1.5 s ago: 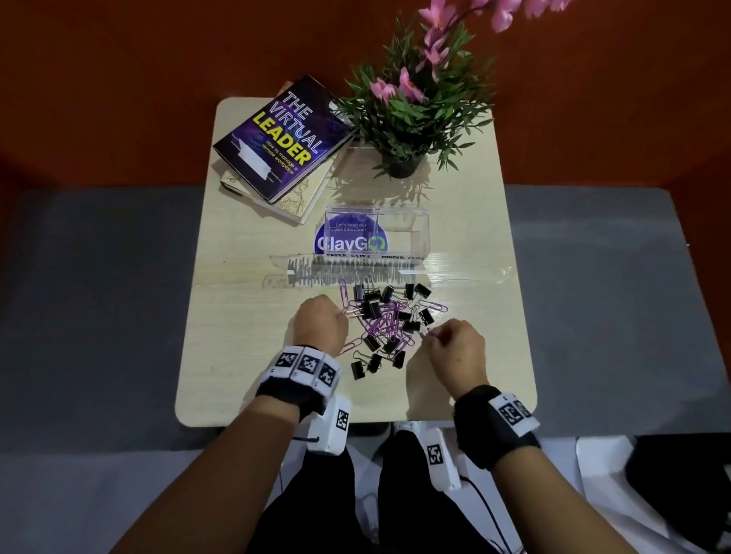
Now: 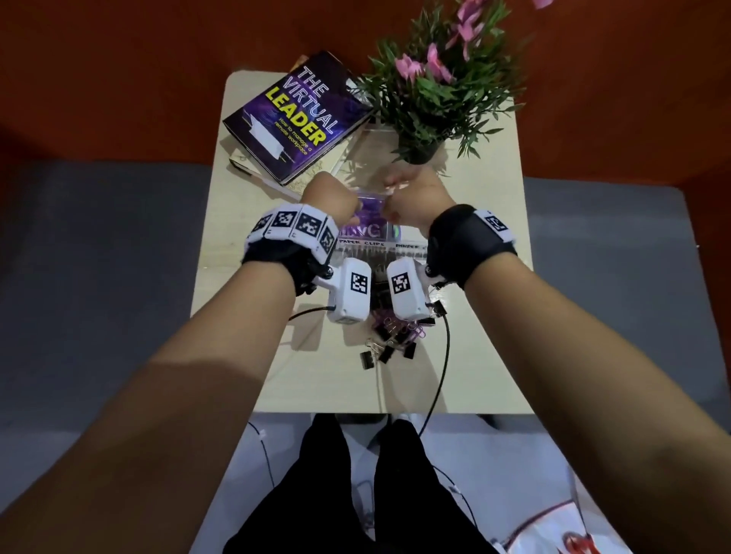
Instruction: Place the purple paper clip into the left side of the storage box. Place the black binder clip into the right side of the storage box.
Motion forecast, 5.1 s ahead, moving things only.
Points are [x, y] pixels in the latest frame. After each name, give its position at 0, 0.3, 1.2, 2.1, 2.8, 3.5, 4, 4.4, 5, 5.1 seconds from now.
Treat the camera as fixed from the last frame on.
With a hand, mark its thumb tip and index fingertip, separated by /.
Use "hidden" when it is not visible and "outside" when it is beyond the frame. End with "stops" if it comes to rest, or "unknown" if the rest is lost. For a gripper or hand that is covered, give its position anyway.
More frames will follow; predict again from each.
bunch of purple paper clips: [402, 329] [402, 329] [402, 329] [400, 314] [401, 210] [381, 219] [366, 226] stops
small bunch of purple paper clips: hidden hidden hidden hidden hidden [364, 319] [364, 319] [364, 319] [353, 302] [351, 299]
left hand: [352, 202]/[353, 202] [358, 270]/[346, 280] [353, 285]/[356, 280] [367, 307]/[359, 298] [377, 312]/[377, 313] [374, 221]/[376, 214] [363, 281]/[353, 286] [339, 284]/[342, 283] [361, 315]/[361, 313] [359, 314]/[363, 310]
right hand: [391, 206]/[385, 188] [432, 318]/[435, 328] [451, 312]/[445, 300] [409, 302]/[406, 309] [396, 200]/[396, 211] [414, 286]/[409, 288] [401, 323]/[400, 318] [401, 290]/[399, 291] [393, 311]/[396, 305] [391, 311]/[395, 308]

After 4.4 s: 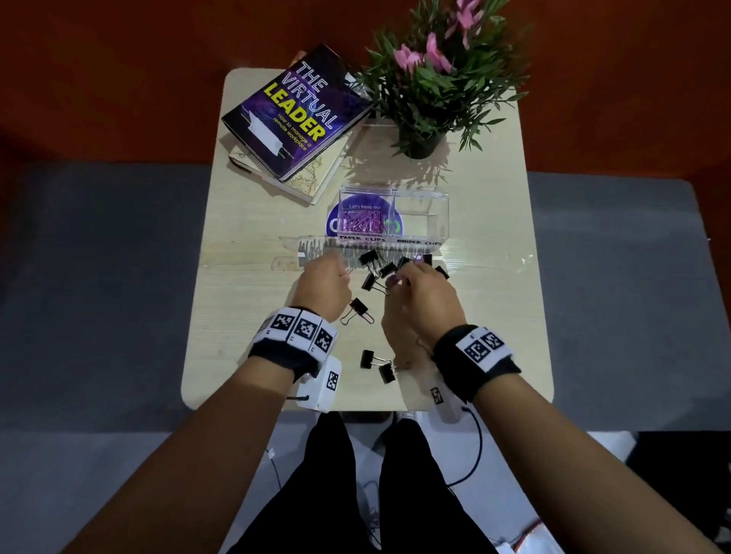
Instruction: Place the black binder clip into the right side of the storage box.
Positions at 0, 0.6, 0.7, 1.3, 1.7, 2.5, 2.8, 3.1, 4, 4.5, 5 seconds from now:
small bunch of purple paper clips: [365, 316] [354, 299] [352, 296] [339, 276] [350, 275] hidden hidden hidden hidden hidden hidden
black binder clip: [368, 359] [368, 359] [368, 359] [368, 359] [368, 359] [368, 359] [368, 359] [368, 359] [368, 359] [388, 331] [393, 263]
black binder clip: hidden hidden hidden hidden hidden hidden hidden [438, 354] [438, 354] [434, 351] [457, 314]
left hand: [340, 281]/[342, 279] [362, 312]/[362, 310] [360, 311]/[365, 307] [333, 256]/[335, 259] [343, 260]/[344, 263] [349, 197]/[359, 179] [362, 215]/[378, 206] [341, 261]/[351, 253] [372, 344]/[384, 322] [398, 349]/[401, 334] [401, 265]/[406, 266]
right hand: [403, 286]/[400, 287] [395, 307]/[398, 301] [394, 307]/[397, 304] [457, 259]/[456, 268] [356, 278]/[363, 290] [420, 263]/[422, 264] [423, 257]/[426, 263] [369, 182]/[373, 186] [462, 375]/[455, 363] [433, 364]/[430, 351] [440, 315]/[436, 318]

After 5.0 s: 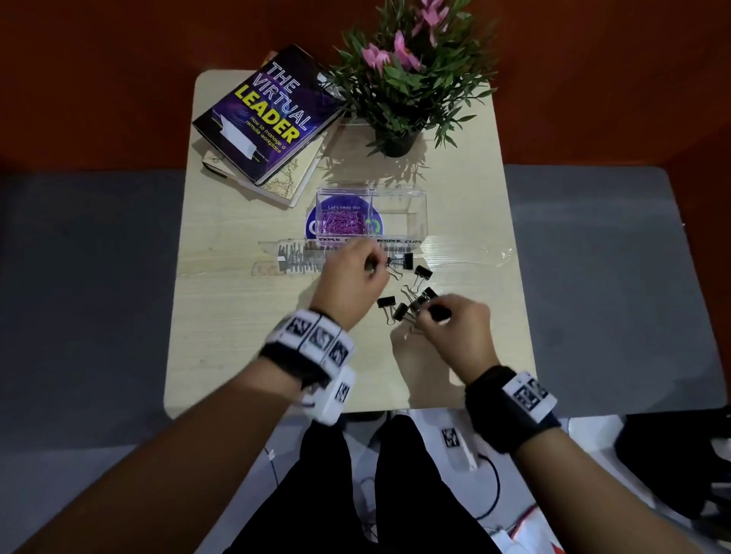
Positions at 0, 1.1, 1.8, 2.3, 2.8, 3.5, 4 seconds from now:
bunch of black binder clips: hidden [370, 288] [361, 275] [383, 197] [394, 221] stops
black binder clip: hidden hidden [373, 337] [373, 337] [373, 337] [378, 334] [368, 241]
left hand: [380, 265]/[385, 266] [363, 309]/[368, 280] [369, 284]/[366, 280] [382, 198]/[378, 195] [368, 320]/[379, 301] [382, 344]/[379, 335] [375, 244]/[375, 239]
right hand: [422, 314]/[418, 317] [390, 318]/[391, 279] [404, 289]/[401, 286] [403, 207]/[401, 201] [425, 337]/[420, 334] [392, 321]/[395, 319] [388, 288]/[384, 282]

